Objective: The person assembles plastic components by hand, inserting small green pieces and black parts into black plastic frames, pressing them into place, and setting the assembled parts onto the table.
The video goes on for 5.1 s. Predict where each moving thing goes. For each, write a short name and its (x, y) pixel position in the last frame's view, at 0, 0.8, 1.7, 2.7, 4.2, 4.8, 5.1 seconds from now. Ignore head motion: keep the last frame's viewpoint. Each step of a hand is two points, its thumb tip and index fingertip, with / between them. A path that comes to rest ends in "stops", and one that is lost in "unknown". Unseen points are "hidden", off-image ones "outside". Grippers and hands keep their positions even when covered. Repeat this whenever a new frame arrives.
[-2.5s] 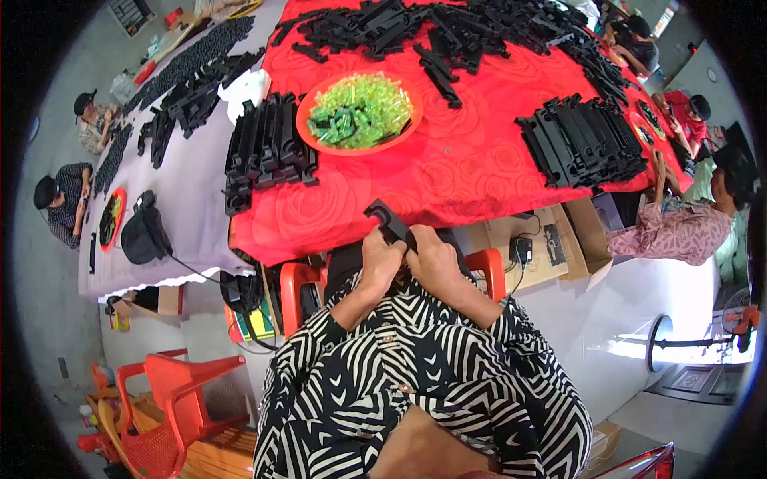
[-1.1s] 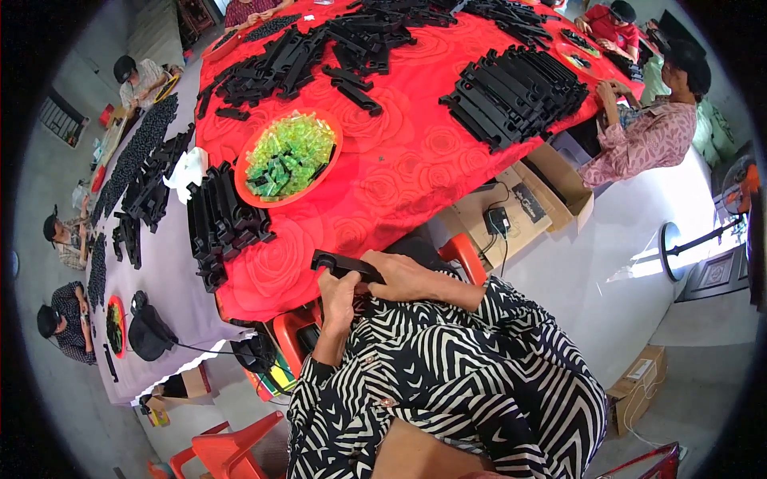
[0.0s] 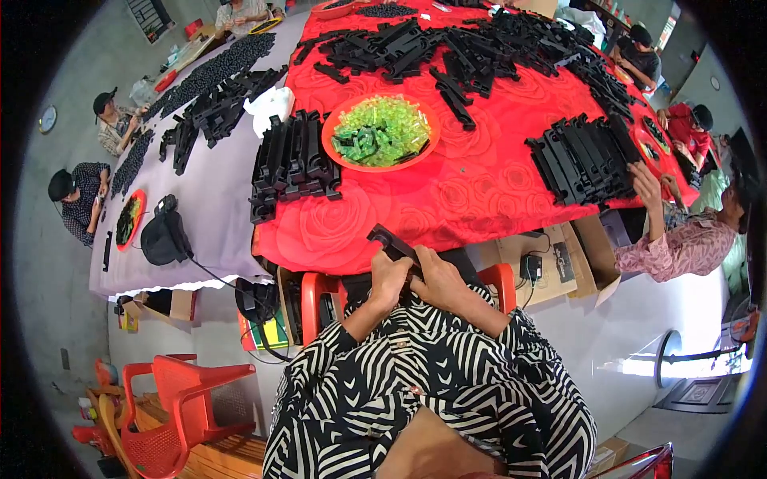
long black plastic frame: (399, 248) (409, 240) (423, 241) (405, 233) (382, 189) stops
left hand: (411, 260)/(410, 256) (413, 252)/(419, 249) (422, 249)/(428, 245) (380, 216)/(390, 224) (370, 213)/(373, 215) (372, 216)/(372, 227) (368, 214)/(369, 225)
right hand: (414, 279)/(418, 250) (432, 262)/(429, 244) (434, 256)/(439, 248) (435, 264)/(442, 233) (410, 128)/(409, 125) (383, 134)/(383, 131) (379, 142)/(379, 131)

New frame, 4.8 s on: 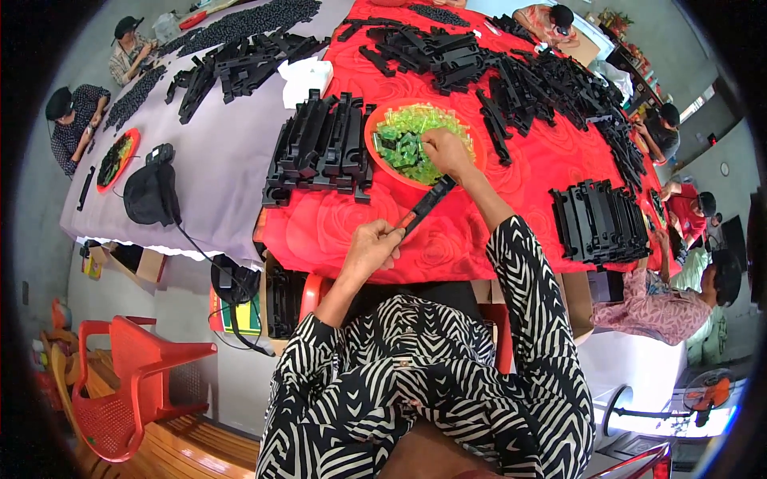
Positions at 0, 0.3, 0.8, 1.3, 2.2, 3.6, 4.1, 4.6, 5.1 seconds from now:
long black plastic frame: (421, 210) (419, 205) (409, 209) (422, 224) (433, 253) (444, 262) (446, 251) (449, 255) (447, 249)
small black plastic insert: hidden hidden (455, 161) (474, 217) (437, 248) hidden hidden hidden hidden
left hand: (401, 230)/(396, 241) (399, 227)/(395, 238) (392, 227)/(391, 239) (404, 241)/(404, 247) (421, 263)/(422, 265) (431, 271)/(424, 274) stops
right hand: (425, 145)/(425, 141) (417, 151)/(419, 140) (463, 161)/(464, 165) (488, 213)/(488, 206) (450, 249)/(452, 242) (453, 260)/(456, 253) (460, 255)/(476, 240) (444, 265)/(456, 250) (438, 257)/(454, 244)

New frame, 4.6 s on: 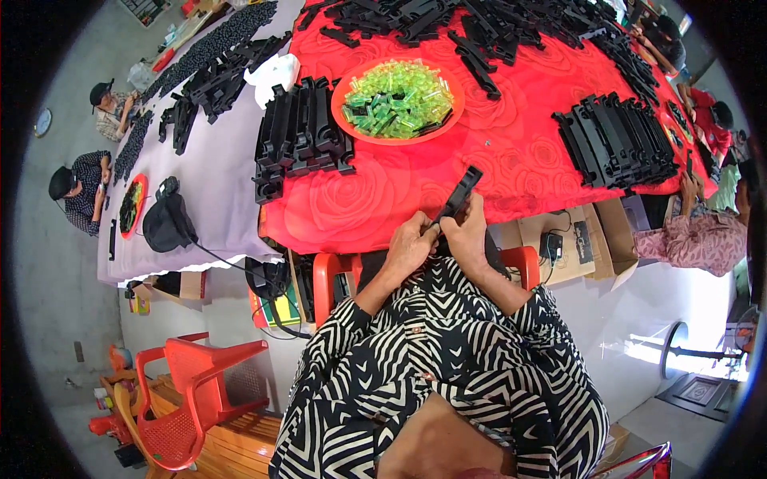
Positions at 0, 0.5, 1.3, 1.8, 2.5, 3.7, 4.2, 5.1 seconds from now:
long black plastic frame: (451, 206) (446, 200) (435, 192) stops
left hand: (436, 227)/(431, 230) (432, 222)/(431, 226) (422, 219)/(422, 219) (423, 210)/(426, 213) (425, 211)/(426, 212) (422, 216)/(420, 212) stops
right hand: (447, 218)/(456, 199) (438, 211)/(452, 194) (432, 207)/(447, 178) (431, 205)/(444, 179) (433, 204)/(446, 178) (435, 198)/(445, 189) (436, 199)/(445, 188) (433, 205)/(444, 189)

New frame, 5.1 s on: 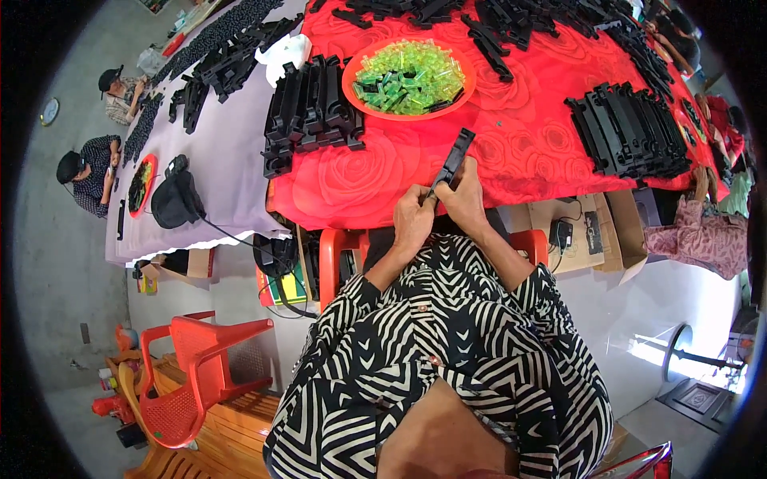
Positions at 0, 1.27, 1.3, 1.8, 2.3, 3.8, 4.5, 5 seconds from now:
long black plastic frame: (446, 174) (450, 173) (450, 172) (442, 167) (445, 173) (461, 169) (461, 175) (457, 194)
left hand: (432, 197)/(429, 193) (436, 191)/(436, 190) (437, 190)/(436, 190) (432, 185)/(431, 190) (429, 192)/(421, 191) (447, 181)/(442, 185) (447, 188)/(442, 189) (446, 198)/(438, 195)
right hand: (442, 184)/(453, 168) (446, 182)/(460, 169) (445, 181)/(460, 168) (446, 183)/(472, 152) (448, 180)/(451, 174) (467, 168)/(471, 163) (467, 169)/(476, 155) (471, 188)/(470, 179)

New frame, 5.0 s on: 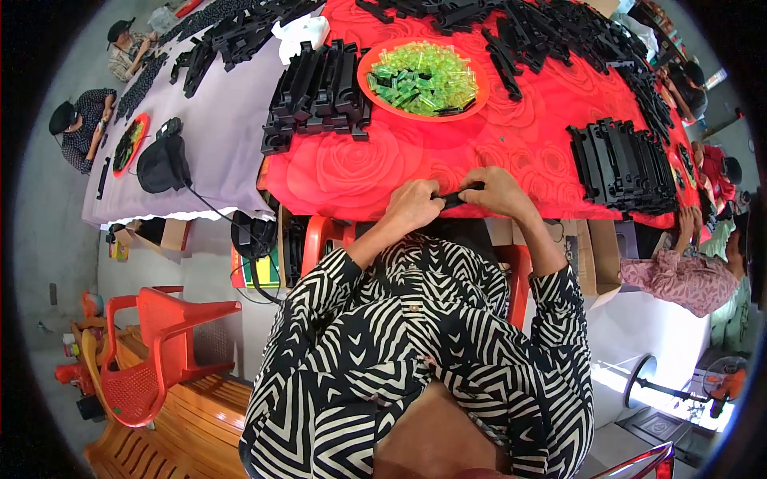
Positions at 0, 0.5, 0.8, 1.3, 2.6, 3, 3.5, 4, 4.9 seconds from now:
long black plastic frame: (452, 199) (448, 190) (448, 189) (446, 190) (448, 192) (447, 195) (447, 191) (444, 193) (432, 202)
left hand: (441, 201)/(433, 197) (440, 192)/(431, 201) (441, 190)/(430, 201) (440, 191)/(432, 202) (442, 194)/(426, 202) (439, 195)/(428, 202) (438, 192)/(430, 200) (436, 193)/(425, 195) (420, 203)/(414, 200)
right hand: (467, 195)/(467, 187) (458, 187)/(462, 183) (457, 187)/(461, 184) (456, 187)/(461, 182) (462, 188)/(464, 184) (460, 191)/(464, 186) (454, 189)/(464, 182) (455, 186)/(461, 175) (448, 204)/(463, 192)

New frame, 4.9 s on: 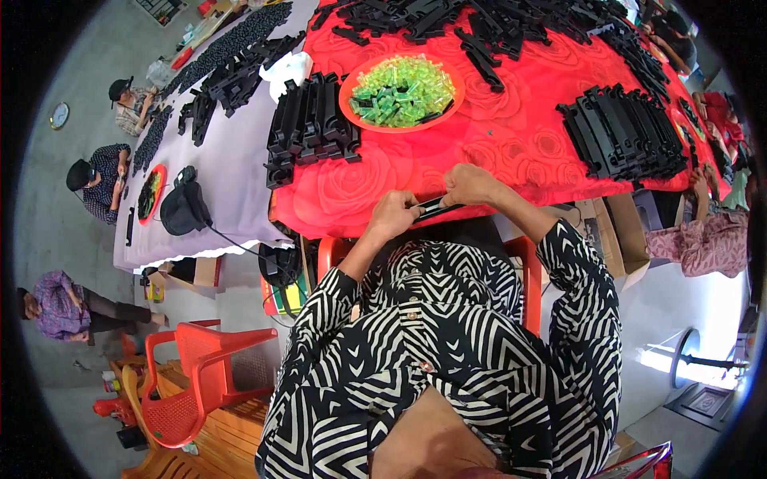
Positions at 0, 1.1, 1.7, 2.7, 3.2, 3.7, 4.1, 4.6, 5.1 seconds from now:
long black plastic frame: (433, 208) (434, 229) (436, 231) (452, 212) (446, 210) (441, 203) (462, 219) stops
left hand: (421, 211)/(416, 209) (421, 234)/(419, 231) (422, 234)/(417, 229) (439, 220)/(427, 221) (436, 217)/(433, 220) (433, 210)/(428, 215) (450, 225)/(444, 226) (454, 229)/(453, 225) (451, 229)/(451, 223)
right hand: (447, 207)/(460, 193) (447, 224)/(454, 213) (450, 225)/(453, 212) (451, 229)/(457, 209) (443, 236)/(445, 213) (459, 217)/(477, 188) (485, 196)/(482, 188) (483, 204)/(484, 191) (478, 205)/(478, 194)

